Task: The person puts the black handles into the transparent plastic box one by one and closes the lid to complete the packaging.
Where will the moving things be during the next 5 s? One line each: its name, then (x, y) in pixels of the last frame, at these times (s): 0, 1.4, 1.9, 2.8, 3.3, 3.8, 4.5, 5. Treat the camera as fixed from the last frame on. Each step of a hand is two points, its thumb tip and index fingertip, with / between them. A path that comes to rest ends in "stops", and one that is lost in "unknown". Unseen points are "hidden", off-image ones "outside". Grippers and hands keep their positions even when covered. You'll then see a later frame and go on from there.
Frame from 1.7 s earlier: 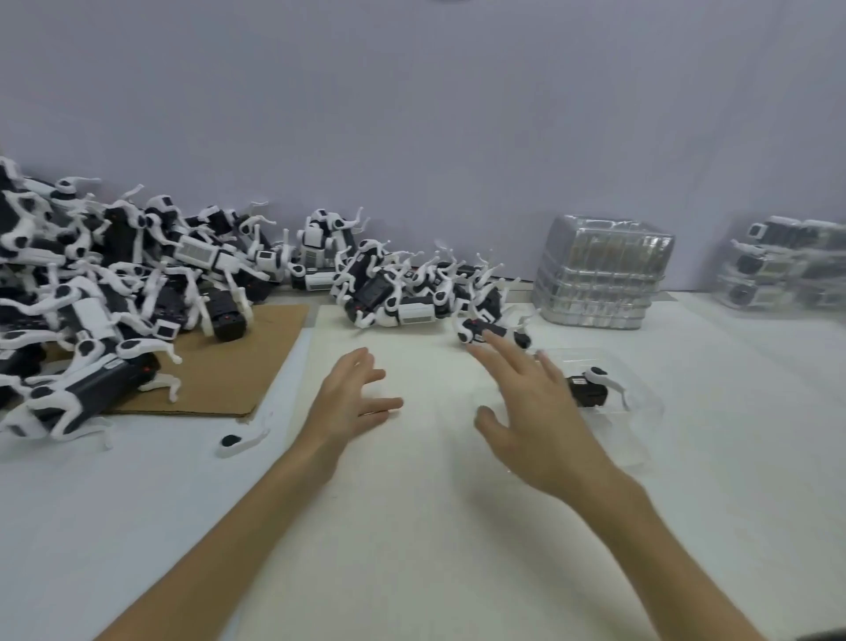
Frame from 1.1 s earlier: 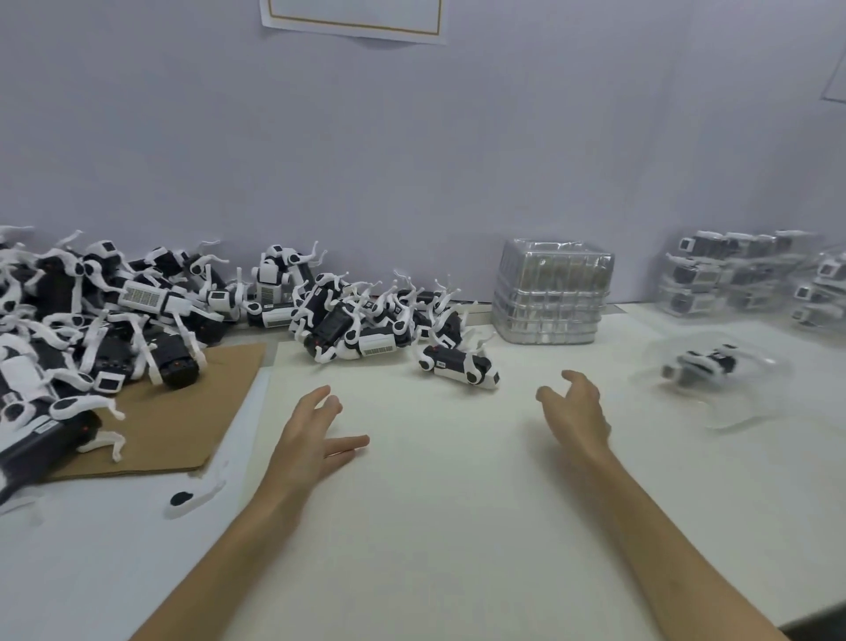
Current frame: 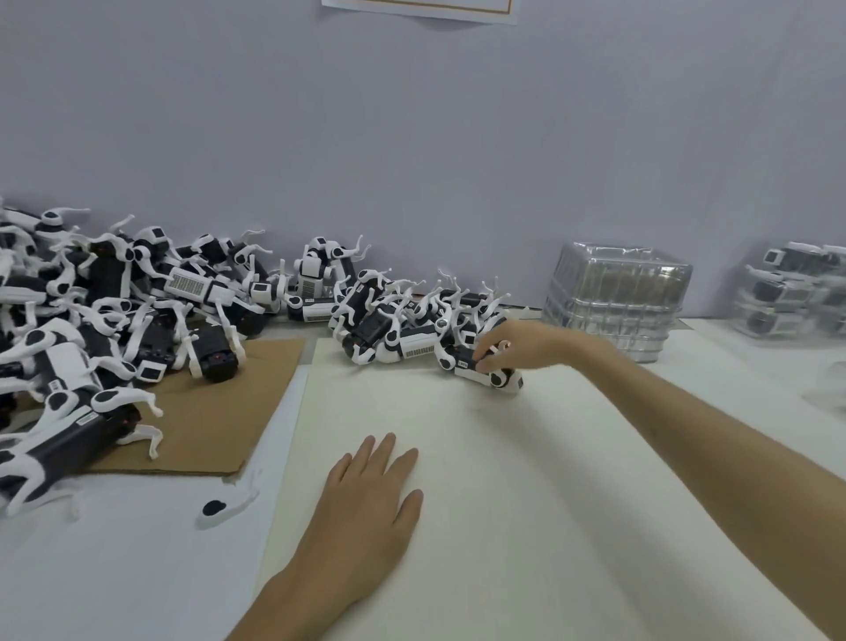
clear plastic tray: (623, 268) (637, 187) (583, 293) (514, 353) (519, 329) (509, 322) hidden hidden
black and white robot dog: (478, 369) (442, 355) stops
loose white toy leg: (225, 508) (225, 508) (225, 508) (225, 508) (225, 508) hidden hidden (269, 440)
black and white robot dog: (69, 445) (69, 445) (69, 445) (69, 445) (69, 445) (69, 445) (225, 378) (240, 358)
left hand: (414, 476)/(415, 428) (408, 509)/(399, 506) (418, 477)/(419, 427) (411, 508)/(401, 506) (417, 508)/(409, 504) (334, 377)/(345, 355) (208, 393)/(189, 371) outside
right hand: (479, 366)/(476, 361) (586, 237)/(600, 164) (606, 370)/(610, 267) (511, 370)/(509, 368) (520, 343)/(513, 343) (520, 334)/(517, 333) (212, 509)/(211, 519) (249, 433)/(236, 426)

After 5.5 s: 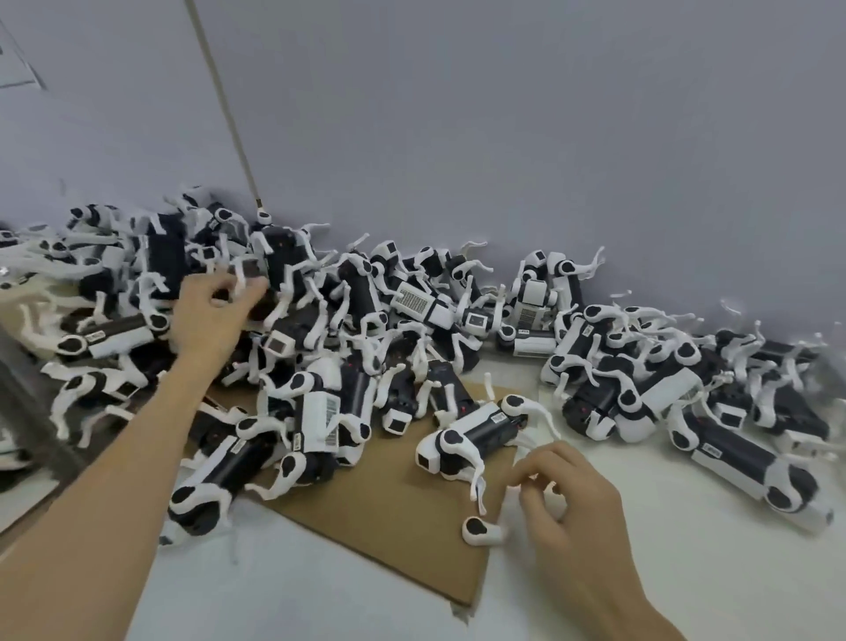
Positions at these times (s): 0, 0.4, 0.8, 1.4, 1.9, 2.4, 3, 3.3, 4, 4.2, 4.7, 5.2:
clear plastic tray: hidden hidden hidden hidden outside outside outside outside outside (815, 636) outside outside
black and white robot dog: (476, 437) (510, 461) (527, 463) (527, 462) (558, 495) (565, 510) (582, 497) stops
black and white robot dog: (245, 275) (448, 258) hidden hidden hidden hidden hidden hidden hidden hidden hidden hidden
left hand: (276, 282)/(255, 298) (484, 301)/(465, 321) (369, 235)/(343, 225) (319, 317)/(326, 320) (428, 253)/(424, 285) (529, 629)/(481, 464) (548, 496)/(501, 373) (588, 523)/(606, 483) (729, 602)/(769, 612) outside/(820, 636) outside outside
right hand: (528, 490)/(505, 494) (532, 487)/(522, 492) (545, 487)/(537, 471) (539, 482)/(534, 484) (575, 488)/(569, 473) (611, 477)/(588, 463) outside outside outside outside outside outside

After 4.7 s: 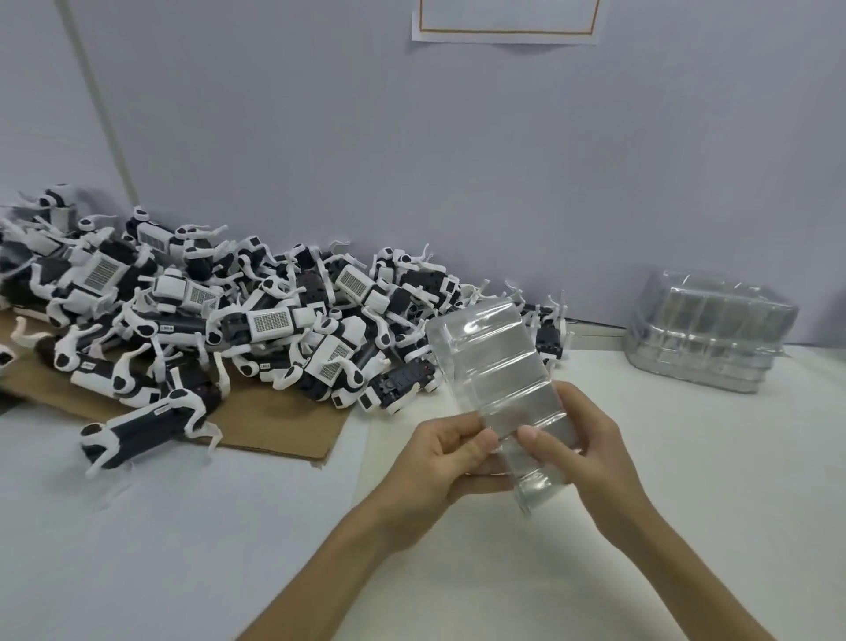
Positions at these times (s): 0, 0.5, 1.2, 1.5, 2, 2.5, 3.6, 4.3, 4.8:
clear plastic tray: (505, 397) (495, 403) (493, 397) (501, 398) (494, 399) (495, 396) (634, 328) (628, 524) (635, 547)
nested clear plastic trays: hidden hidden hidden hidden hidden hidden (476, 395) (434, 363) (496, 388)
left hand: (498, 428)/(525, 413) (489, 439)/(525, 420) (481, 429)/(514, 409) (490, 431)/(521, 413) (488, 444)/(515, 418) (506, 448)/(520, 424) (446, 436)/(458, 423) (403, 387)/(403, 362) (440, 406)/(457, 382)
right hand: (520, 432)/(520, 399) (522, 434)/(512, 402) (516, 422)/(509, 391) (518, 428)/(514, 396) (506, 448)/(515, 393) (506, 469)/(524, 360) (624, 376)/(684, 306) (573, 442)/(565, 429) (535, 440)/(536, 381)

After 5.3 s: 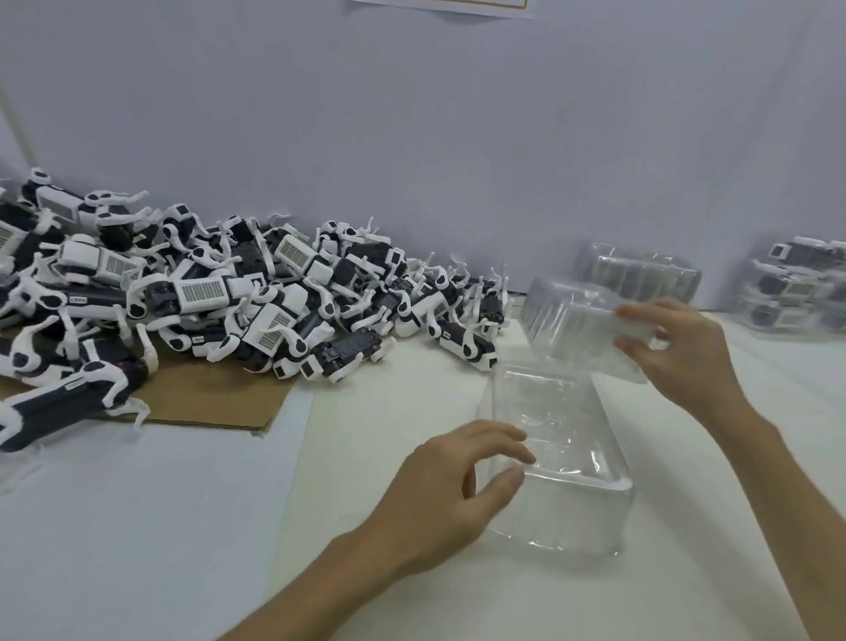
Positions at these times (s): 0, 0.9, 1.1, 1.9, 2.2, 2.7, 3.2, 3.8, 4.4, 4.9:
clear plastic tray: (555, 456) (483, 370) (485, 378) (401, 318) (405, 317) (407, 326) (403, 325) (405, 320) (404, 326) (410, 310)
nested clear plastic trays: (588, 328) (532, 307) (531, 297) stops
left hand: (523, 471)/(533, 459) (477, 432)/(451, 386) (458, 440)/(443, 397) (371, 356)/(411, 367) (417, 384)/(433, 371) (428, 387)/(432, 388) (431, 379)/(427, 392) (414, 387)/(421, 389) (410, 374)/(394, 402) (411, 370)/(410, 380)
right hand: (614, 340)/(612, 310) (548, 325)/(540, 302) (490, 312)/(485, 336) (430, 360)/(426, 345) (439, 352)/(435, 336) (429, 375)/(430, 345) (432, 374)/(429, 346) (411, 376)/(420, 388) (405, 388)/(415, 387) (418, 370)/(419, 377)

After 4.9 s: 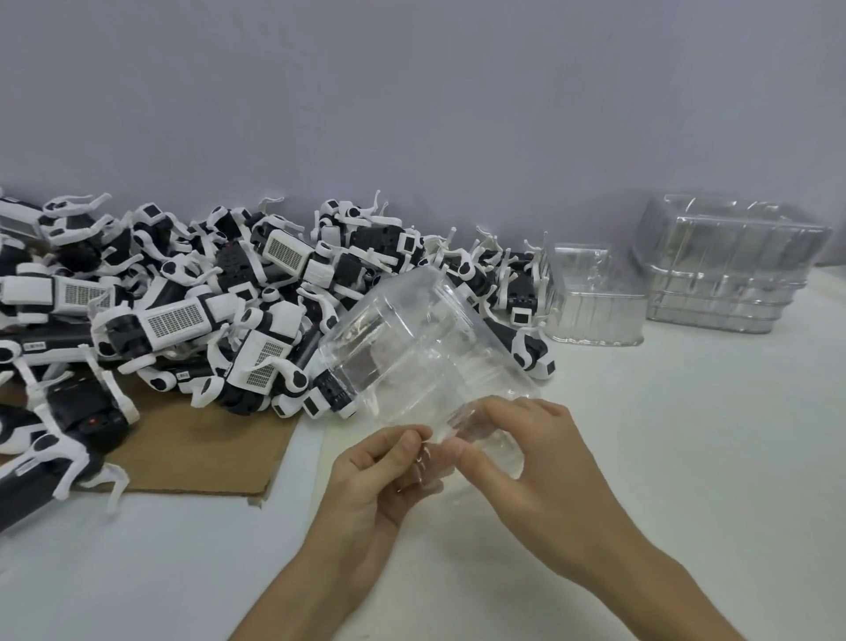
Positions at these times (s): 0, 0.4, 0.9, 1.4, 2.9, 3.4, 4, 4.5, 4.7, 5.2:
clear plastic tray: (426, 367) (454, 409) (467, 410) (457, 410) (463, 434) (457, 436) (455, 411) (523, 460) (521, 483) (500, 494)
clear plastic tray: hidden (578, 289) (781, 208) (595, 248) (597, 261) stops
clear plastic tray: hidden hidden hidden hidden (680, 288) (604, 212) (606, 235) stops
left hand: (435, 448)/(436, 438) (395, 425)/(416, 419) (411, 455)/(425, 448) (421, 427)/(422, 453) (385, 412)/(395, 424) (388, 414)/(398, 416) (371, 411)/(396, 412) (348, 400)/(385, 379) (418, 415)/(414, 381) (415, 449)/(403, 400)
right hand: (445, 446)/(448, 445) (594, 329)/(587, 343) (665, 339)/(737, 265) (583, 256)/(612, 189) (686, 346)/(690, 348) (611, 183)/(655, 169) (501, 412)/(506, 375) (558, 395)/(545, 374) (554, 416)/(538, 403) (558, 378)/(559, 378)

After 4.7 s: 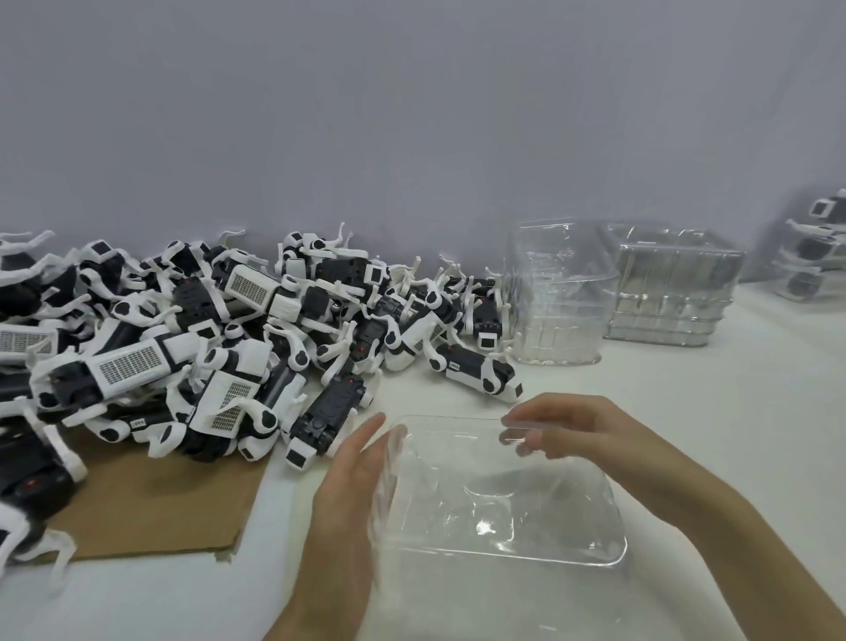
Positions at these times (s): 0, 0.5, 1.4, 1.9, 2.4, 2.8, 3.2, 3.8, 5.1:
clear plastic tray: (500, 509) (481, 522) (480, 525) (480, 519) (488, 523) (489, 524) (490, 523) (485, 514) (473, 442)
black and white robot dog: (476, 369) (476, 369) (585, 417) (607, 355) (479, 430) (476, 483) (477, 492) (481, 490) (461, 434)
left hand: (396, 448)/(389, 414) (394, 483)/(379, 434) (390, 481)/(380, 437) (395, 482)/(381, 438) (395, 479)/(382, 436) (398, 480)/(385, 438) (401, 481)/(386, 436) (397, 473)/(385, 436) (419, 490)/(369, 403)
right hand: (526, 439)/(511, 427) (527, 401)/(528, 400) (610, 384)/(566, 385) (590, 365)/(624, 314) (504, 436)/(505, 354) (498, 468)/(463, 455) (495, 476)/(458, 466) (544, 395)/(539, 441) (536, 425)/(522, 341)

